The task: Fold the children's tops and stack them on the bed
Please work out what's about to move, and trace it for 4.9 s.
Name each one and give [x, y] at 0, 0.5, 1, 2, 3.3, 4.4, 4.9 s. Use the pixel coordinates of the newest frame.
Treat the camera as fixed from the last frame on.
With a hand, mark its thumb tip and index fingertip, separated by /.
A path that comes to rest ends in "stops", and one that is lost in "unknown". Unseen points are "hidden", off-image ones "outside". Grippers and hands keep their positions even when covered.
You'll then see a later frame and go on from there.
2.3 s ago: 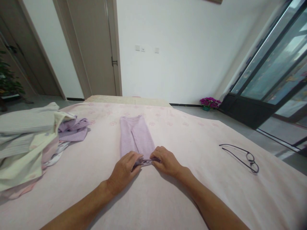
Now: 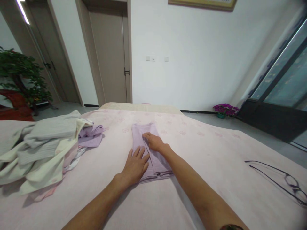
left hand: [147, 163]/[150, 155] [148, 163]/[152, 157] [149, 163]/[152, 159] [135, 132]/[133, 133] [132, 131]/[132, 134] [140, 135]/[140, 130] [142, 136]/[142, 131]
right hand: [150, 142]/[142, 136] [150, 139]/[146, 138] [134, 134]/[133, 131] [144, 130]/[143, 131] [137, 134]/[134, 131] [146, 128]/[147, 124] [143, 131]/[146, 128]

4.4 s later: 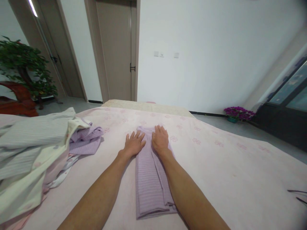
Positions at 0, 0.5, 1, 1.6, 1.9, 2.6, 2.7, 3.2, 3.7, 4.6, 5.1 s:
lilac ribbed children's top: [152, 165] [152, 164] [156, 165] [157, 165] [158, 167] [158, 168] [158, 167] [158, 168] [152, 161] stops
left hand: [145, 141]/[145, 134] [148, 144]/[147, 136] [147, 151]/[147, 143] [151, 200]/[156, 181] [134, 187]/[144, 183] [135, 187]/[145, 186] [135, 187]/[145, 183] [140, 183]/[145, 180] [131, 161]/[132, 161] [139, 173]/[143, 162] [129, 179]/[141, 162]
right hand: [153, 134]/[154, 128] [149, 137]/[152, 133] [154, 143]/[153, 137] [174, 161]/[169, 154] [182, 168]/[175, 156] [173, 175]/[167, 162] [172, 176]/[167, 164] [171, 179]/[166, 168] [169, 161]/[166, 159] [166, 175]/[163, 165] [171, 176]/[162, 168]

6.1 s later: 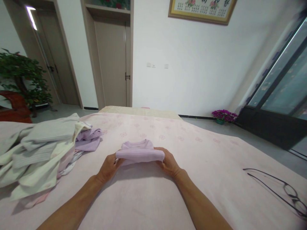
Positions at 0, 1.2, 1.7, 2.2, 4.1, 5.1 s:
lilac ribbed children's top: [140, 153] [138, 148] [139, 136] [138, 151] [140, 149] [137, 145]
left hand: [126, 157]/[128, 154] [126, 145]/[121, 149] [123, 141]/[123, 138] [122, 146]/[127, 146] [137, 163]/[142, 153] [131, 153]/[133, 146]
right hand: [156, 160]/[152, 152] [148, 144]/[151, 146] [153, 141]/[153, 137] [157, 148]/[153, 145] [150, 142]/[150, 145] [140, 155]/[135, 146]

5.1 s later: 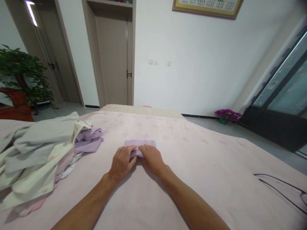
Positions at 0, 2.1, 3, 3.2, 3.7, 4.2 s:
lilac ribbed children's top: [140, 147] [178, 134] stops
left hand: [133, 155]/[136, 148] [130, 151]/[134, 146] [136, 158]/[138, 150] [136, 165]/[137, 154] [131, 175]/[134, 163] [79, 141]/[77, 130]

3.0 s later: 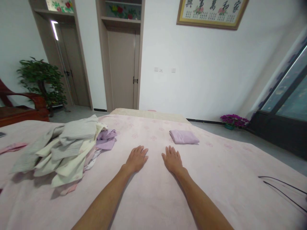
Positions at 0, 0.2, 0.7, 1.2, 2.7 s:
grey striped long-sleeve top: [74, 135] [74, 135] [74, 135] [74, 135] [137, 170]
left hand: [147, 157]/[148, 150] [147, 163]/[147, 153] [143, 170]/[145, 160] [104, 138]/[102, 129] [135, 159]/[134, 152]
right hand: [164, 154]/[167, 147] [164, 156]/[166, 149] [166, 155]/[167, 150] [167, 156]/[167, 151] [159, 161]/[157, 156]

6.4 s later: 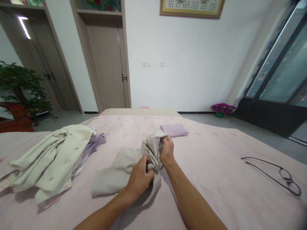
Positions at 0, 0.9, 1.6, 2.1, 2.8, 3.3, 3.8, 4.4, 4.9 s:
lilac ribbed children's top: [175, 130] [175, 130] [175, 130] [175, 130] [175, 130] [175, 130] [175, 130] [171, 127] [167, 124]
grey striped long-sleeve top: [137, 166] [138, 163] [142, 130] [143, 152] [144, 169] stops
left hand: [151, 170]/[152, 165] [136, 148]/[133, 151] [85, 103]/[87, 102] unknown
right hand: [163, 136]/[162, 135] [159, 134]/[155, 131] [198, 103]/[195, 99] unknown

